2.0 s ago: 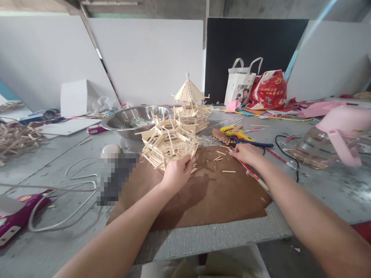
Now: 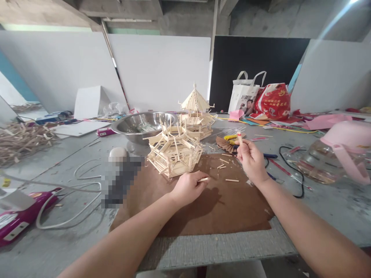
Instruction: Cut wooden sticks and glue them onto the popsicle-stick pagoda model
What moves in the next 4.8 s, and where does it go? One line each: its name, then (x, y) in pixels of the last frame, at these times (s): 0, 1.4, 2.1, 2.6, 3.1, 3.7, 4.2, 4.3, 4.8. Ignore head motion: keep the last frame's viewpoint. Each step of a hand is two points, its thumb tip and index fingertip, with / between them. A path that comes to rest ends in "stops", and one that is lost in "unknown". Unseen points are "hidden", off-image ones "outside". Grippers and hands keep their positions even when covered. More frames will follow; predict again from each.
long wooden chopstick: (239, 141) (218, 158) (222, 164) (267, 142) (229, 184) (236, 196) (239, 157) (240, 151) (232, 162)
long wooden chopstick: (241, 141) (220, 158) (224, 165) (267, 144) (234, 185) (238, 196) (241, 158) (241, 152) (234, 163)
short wooden stick piece: (203, 180) (204, 183) (206, 184) (207, 186) (202, 176) (200, 173) (201, 173) (199, 165) (206, 169)
clear and red chopstick wrapper: (239, 137) (213, 170) (215, 175) (220, 174) (213, 173) (213, 174) (281, 167) stops
left hand: (207, 180)/(210, 181) (211, 185)/(204, 194) (210, 186)/(205, 191) (209, 187)/(205, 192) (206, 179)/(203, 186) (206, 175)/(202, 183) (207, 174)/(202, 182) (205, 172)/(203, 174) (205, 171)/(206, 176)
right hand: (240, 145)/(234, 145) (209, 172)/(203, 174) (233, 148)/(224, 156) (302, 135)/(290, 137) (234, 146)/(232, 156) (218, 167)/(222, 180) unknown

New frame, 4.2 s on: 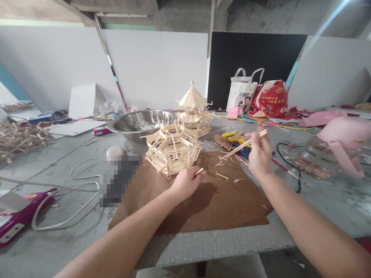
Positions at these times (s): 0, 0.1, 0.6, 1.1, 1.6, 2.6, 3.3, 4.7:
long wooden chopstick: (237, 154) (238, 148) (230, 159) (217, 158) (212, 156) (208, 153) (208, 156) (208, 160)
long wooden chopstick: (238, 155) (239, 150) (232, 161) (239, 171) (237, 170) (210, 166) (220, 153) (232, 159)
short wooden stick piece: (199, 171) (198, 163) (204, 167) (210, 176) (207, 175) (205, 174) (204, 173) (206, 176)
left hand: (205, 172)/(201, 180) (203, 170)/(202, 172) (204, 169)/(204, 174) (210, 180)/(210, 185) (209, 179)/(207, 187) stops

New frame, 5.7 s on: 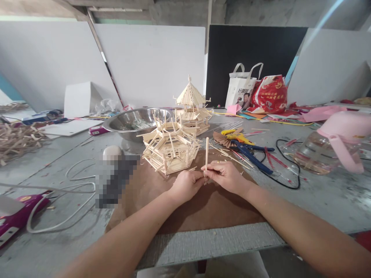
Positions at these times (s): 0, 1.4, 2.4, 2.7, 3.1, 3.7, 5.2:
blue-handled cutter: (248, 150) (248, 150) (248, 150) (248, 150) (248, 150) (248, 152) (245, 124)
left hand: (207, 179)/(202, 187) (207, 178)/(208, 184) (208, 180)/(211, 183) (210, 179)/(213, 183) (209, 178)/(210, 185) (207, 177)/(208, 183) (206, 174)/(208, 181)
right hand: (206, 173)/(201, 173) (206, 170)/(200, 168) (206, 173)/(205, 175) (206, 174)/(206, 176) (207, 172)/(206, 174) (246, 160)/(254, 157) (244, 144)/(251, 149)

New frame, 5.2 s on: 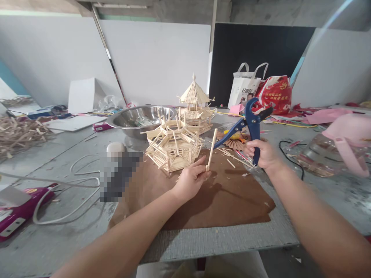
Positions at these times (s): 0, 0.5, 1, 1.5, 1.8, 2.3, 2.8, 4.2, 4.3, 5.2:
blue-handled cutter: (250, 124) (236, 135) (240, 134) (227, 144) (223, 149) (227, 145) (221, 152) (215, 164) stops
long wooden chopstick: (212, 150) (208, 147) (208, 146) (210, 148) (218, 153) (208, 145) (209, 145) (210, 145) (211, 145) (208, 142)
short wooden stick piece: (207, 168) (204, 166) (204, 165) (206, 168) (212, 174) (204, 165) (202, 165) hidden hidden hidden
left hand: (209, 172)/(210, 179) (206, 171)/(206, 177) (207, 169)/(210, 173) (208, 173)/(207, 182) (215, 179)/(215, 188) (204, 170)/(203, 179) (203, 169)/(200, 179) (202, 171)/(202, 178) (201, 171)/(202, 177) (200, 169)/(203, 171)
right hand: (248, 144)/(255, 149) (235, 157)/(225, 148) (235, 161)/(231, 152) (229, 165)/(221, 159) (227, 172)/(215, 158) (229, 157)/(223, 145) (229, 162)/(223, 147) (227, 173)/(214, 160) (226, 173)/(214, 161) (223, 173)/(212, 160)

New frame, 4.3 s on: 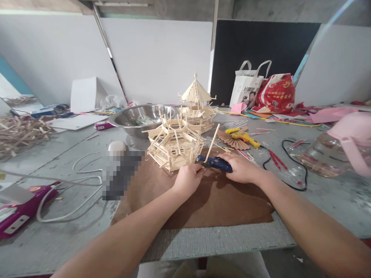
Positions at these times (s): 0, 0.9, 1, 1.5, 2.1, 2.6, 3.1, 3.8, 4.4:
left hand: (202, 170)/(204, 177) (202, 168)/(204, 170) (201, 167)/(204, 169) (201, 167)/(203, 168) (200, 167)/(202, 166) (199, 167)/(201, 169) (199, 166)/(202, 167) (202, 166)/(203, 169) (207, 174)/(208, 181)
right hand: (228, 172)/(215, 160) (225, 172)/(213, 159) (225, 171)/(214, 159) (224, 171)/(215, 158) (221, 169)/(216, 157) (220, 167)/(216, 156) (212, 172)/(215, 159) (212, 168)/(217, 162) (221, 178)/(224, 171)

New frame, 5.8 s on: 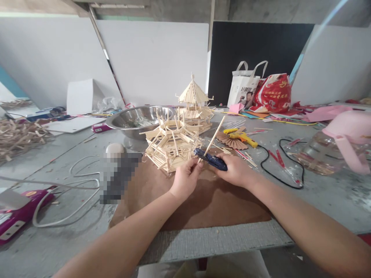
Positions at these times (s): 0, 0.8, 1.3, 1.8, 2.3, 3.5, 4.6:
blue-handled cutter: (213, 161) (212, 161) (213, 161) (213, 160) (214, 156) (229, 156) (229, 156)
long wooden chopstick: (213, 139) (211, 140) (211, 140) (216, 140) (214, 141) (207, 168) (205, 167)
left hand: (202, 164)/(200, 171) (202, 164)/(199, 172) (202, 164)/(199, 172) (200, 165)/(201, 166) (197, 162)/(198, 164) (203, 172)/(203, 176) (203, 170)/(197, 176)
right hand: (215, 169)/(215, 161) (216, 169)/(217, 166) (221, 171)/(215, 163) (223, 173)/(211, 157) (225, 168)/(213, 150) (213, 167)/(216, 168) (211, 170)/(217, 175)

